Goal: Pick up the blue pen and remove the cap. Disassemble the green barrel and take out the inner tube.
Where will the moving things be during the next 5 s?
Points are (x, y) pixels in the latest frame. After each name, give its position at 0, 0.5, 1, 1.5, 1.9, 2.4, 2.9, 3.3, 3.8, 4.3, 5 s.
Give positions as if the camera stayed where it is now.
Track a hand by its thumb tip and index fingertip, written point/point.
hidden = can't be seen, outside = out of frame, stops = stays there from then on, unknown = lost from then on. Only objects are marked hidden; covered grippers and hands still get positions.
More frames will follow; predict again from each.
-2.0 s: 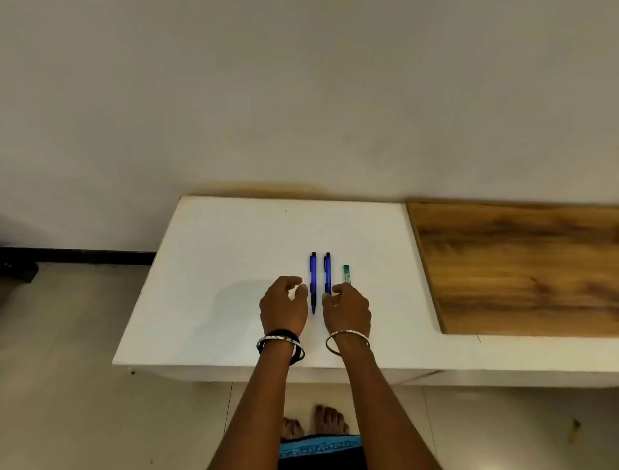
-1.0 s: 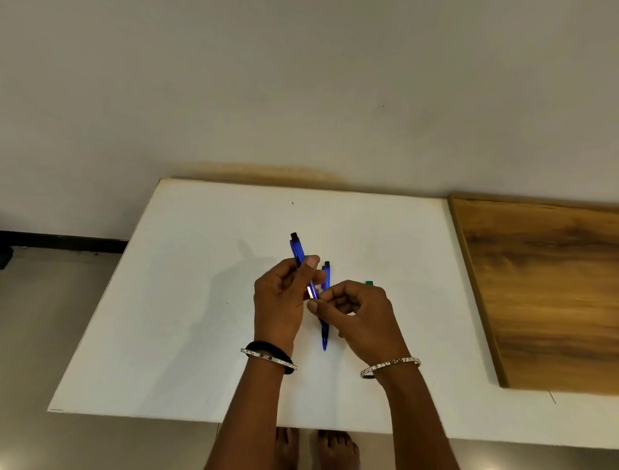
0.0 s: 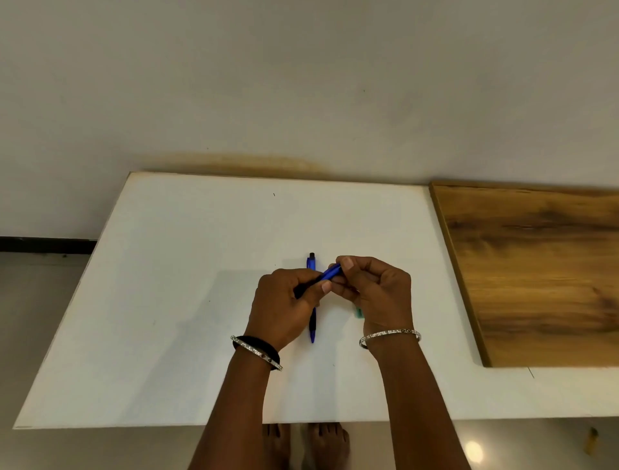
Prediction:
blue mechanical pencil: (313, 283) (295, 274) (295, 275) (304, 279) (294, 274) (296, 274) (304, 275) (319, 283) (330, 280) (335, 278) (322, 274)
green pencil lead case: (359, 311) (359, 311) (359, 311) (359, 311) (359, 311) (359, 311) (361, 297) (370, 306) (379, 298) (374, 298) (363, 275)
small green case cap: (355, 274) (355, 274) (355, 274) (355, 274) (355, 274) (355, 274) (354, 277) (357, 291) (362, 267) hidden hidden
tiny white pencil eraser: hidden (323, 253) (323, 254) (334, 263) (345, 272) stops
left hand: (327, 278)/(331, 277) (309, 268)/(313, 270) (308, 269)/(310, 266) (317, 276)/(317, 269) (307, 268)/(312, 269) (309, 267)/(310, 268) (319, 267)/(316, 266) (337, 273)/(332, 271) (360, 274)/(356, 274) (364, 273)/(359, 274) (350, 267)/(350, 269)
right hand: (345, 261)/(340, 261) (356, 260)/(358, 257) (335, 267)/(344, 248) (338, 258)/(335, 263) (350, 267)/(347, 266) (370, 261)/(368, 259) (351, 291)/(360, 288) (360, 298)/(366, 302) (364, 288)/(364, 281) (372, 264)/(369, 263) (374, 276)/(383, 279)

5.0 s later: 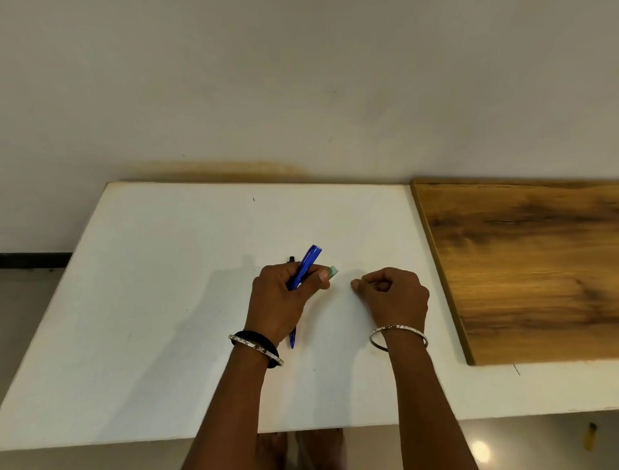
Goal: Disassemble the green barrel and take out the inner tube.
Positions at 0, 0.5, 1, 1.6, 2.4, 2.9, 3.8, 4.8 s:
blue mechanical pencil: (299, 277) (292, 278) (279, 269) (286, 266) (285, 273) (281, 272) stops
green pencil lead case: (326, 276) (318, 281) (321, 267) (321, 269) (325, 270) (321, 267) stops
left hand: (325, 269)/(327, 272) (325, 268)/(321, 269) (311, 260)/(307, 257) (307, 253)/(306, 244) (307, 264)/(311, 260) (306, 264)/(312, 262) (303, 266)/(310, 265) (300, 267)/(309, 266)
right hand: (354, 277)/(364, 280) (336, 271)/(332, 269) (348, 268)/(346, 259) (343, 277)/(338, 265) (350, 268)/(347, 261) (354, 257)/(351, 256) (359, 246)/(354, 244) (354, 247)/(360, 239)

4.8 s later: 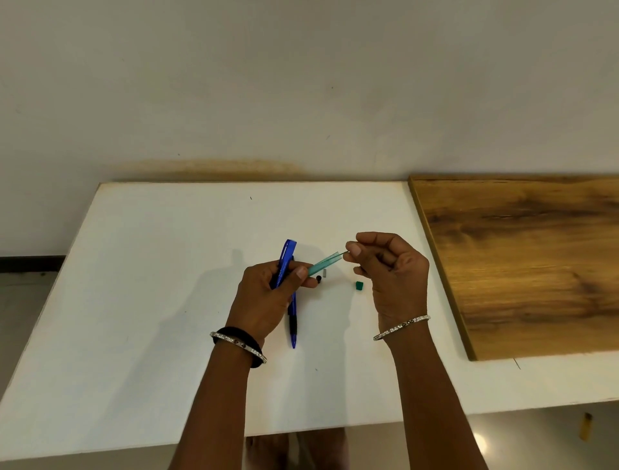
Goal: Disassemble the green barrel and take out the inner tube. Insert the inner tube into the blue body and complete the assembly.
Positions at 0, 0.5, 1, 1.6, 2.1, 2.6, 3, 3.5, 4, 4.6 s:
blue mechanical pencil: (280, 273) (281, 274) (281, 273) (280, 274) (279, 273) (280, 273) (279, 274) (303, 281) (307, 273) (306, 274)
green pencil lead case: (323, 264) (326, 270) (325, 268) (324, 269) (324, 267) (325, 267) (321, 264) (338, 268) (357, 301) (343, 308)
thin pencil lead: (345, 252) hidden hidden hidden (346, 257) (345, 256) (360, 252) (341, 285) (347, 271) (354, 255)
left hand: (300, 266)/(309, 265) (305, 267)/(313, 271) (304, 266)/(311, 271) (303, 268)/(311, 272) (304, 268)/(312, 272) (303, 267)/(311, 270) (300, 268)/(307, 269) (326, 273)/(324, 275) (336, 263)/(329, 261) (327, 266)/(325, 255)
right hand: (354, 245)/(360, 236) (358, 252)/(361, 244) (364, 248)/(360, 246) (353, 260)/(363, 245) (354, 257)/(361, 245) (352, 260)/(359, 246) (382, 250)/(385, 236) (354, 265)/(349, 253) (363, 283)/(362, 284) (374, 237)/(381, 232)

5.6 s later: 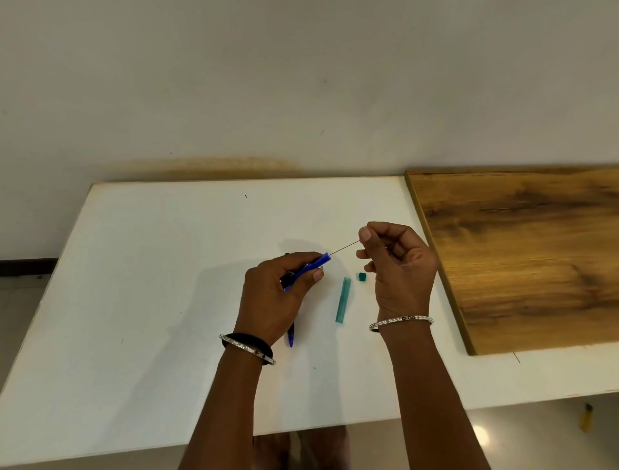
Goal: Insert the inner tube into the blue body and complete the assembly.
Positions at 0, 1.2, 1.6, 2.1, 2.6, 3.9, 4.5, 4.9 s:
blue mechanical pencil: (299, 274) (276, 267) (272, 268) (276, 274) (284, 280) (276, 271) (283, 275) (286, 274)
small black pencil cap: (313, 277) (313, 277) (313, 277) (313, 277) (313, 277) (315, 278) (317, 254) (311, 258)
tiny white pencil eraser: hidden hidden (326, 267) (304, 254) (311, 267) (299, 250) (309, 256) hidden
left hand: (319, 268)/(318, 252) (293, 259)/(293, 250) (291, 261)/(290, 250) (294, 267)/(291, 250) (297, 274)/(299, 259) (290, 264)/(291, 255) (300, 268)/(299, 258) (301, 270)/(299, 259)
right hand: (365, 230)/(372, 225) (325, 269)/(318, 255) (335, 262)/(331, 262) (312, 257)/(309, 246) (320, 270)/(314, 264) (308, 279)/(312, 270) (321, 252)/(316, 246) (316, 258)/(311, 250)

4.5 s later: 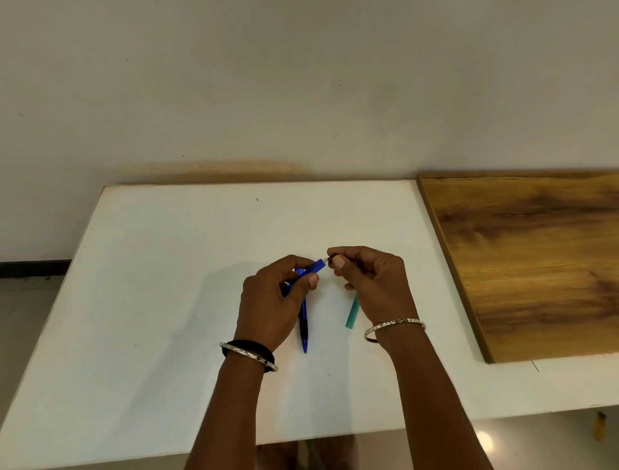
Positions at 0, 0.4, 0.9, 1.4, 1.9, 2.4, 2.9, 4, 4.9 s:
blue mechanical pencil: (298, 280) (302, 279) (325, 263) (400, 275) (402, 283) (396, 281) (400, 281) (406, 278) (405, 277)
small black pencil cap: (333, 259) (327, 262) (384, 257) (453, 250) (455, 263) (449, 264) (453, 263) (460, 261) (459, 262)
left hand: (315, 273)/(314, 263) (317, 275)/(314, 263) (323, 267)/(317, 256) (318, 280)/(329, 274) (340, 299)/(353, 293) (339, 297)/(349, 291) (340, 298)/(352, 290) (342, 293)/(354, 286) (342, 292)/(354, 285)
right hand: (337, 257)/(332, 251) (331, 263)/(327, 254) (365, 235)/(355, 233) (446, 234)/(426, 266) (439, 249)/(440, 270) (435, 247)/(435, 272) (440, 248)/(439, 270) (443, 245)/(447, 269) (444, 245)/(445, 269)

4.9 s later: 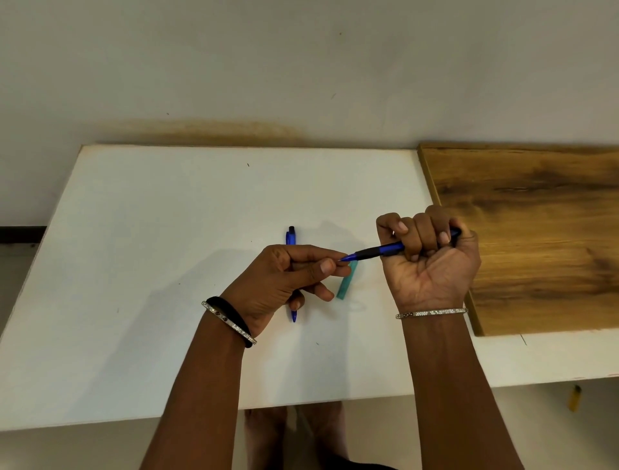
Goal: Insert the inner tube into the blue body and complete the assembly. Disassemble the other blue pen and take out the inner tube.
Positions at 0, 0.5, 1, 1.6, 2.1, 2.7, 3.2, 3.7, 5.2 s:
blue mechanical pencil: (399, 247) (409, 248) (419, 250) (383, 206) (325, 271) (318, 277) stops
blue mechanical pencil: (292, 274) (292, 274) (292, 274) (292, 274) (284, 273) (265, 247) (286, 238) (305, 230) (332, 234)
small black pencil cap: (456, 234) (465, 232) (475, 230) (420, 200) (312, 231) (307, 231) hidden hidden hidden
small black pencil cap: (291, 229) (291, 229) (291, 229) (291, 229) (291, 230) (270, 200) (314, 209) (335, 204) hidden
left hand: (332, 262)/(346, 255) (317, 253)/(331, 249) (312, 245)/(322, 242) (290, 241)/(277, 247) (297, 254)/(284, 270) (278, 232)/(275, 241) (293, 245)/(304, 248) (320, 239)/(321, 234) (325, 232)/(328, 230)

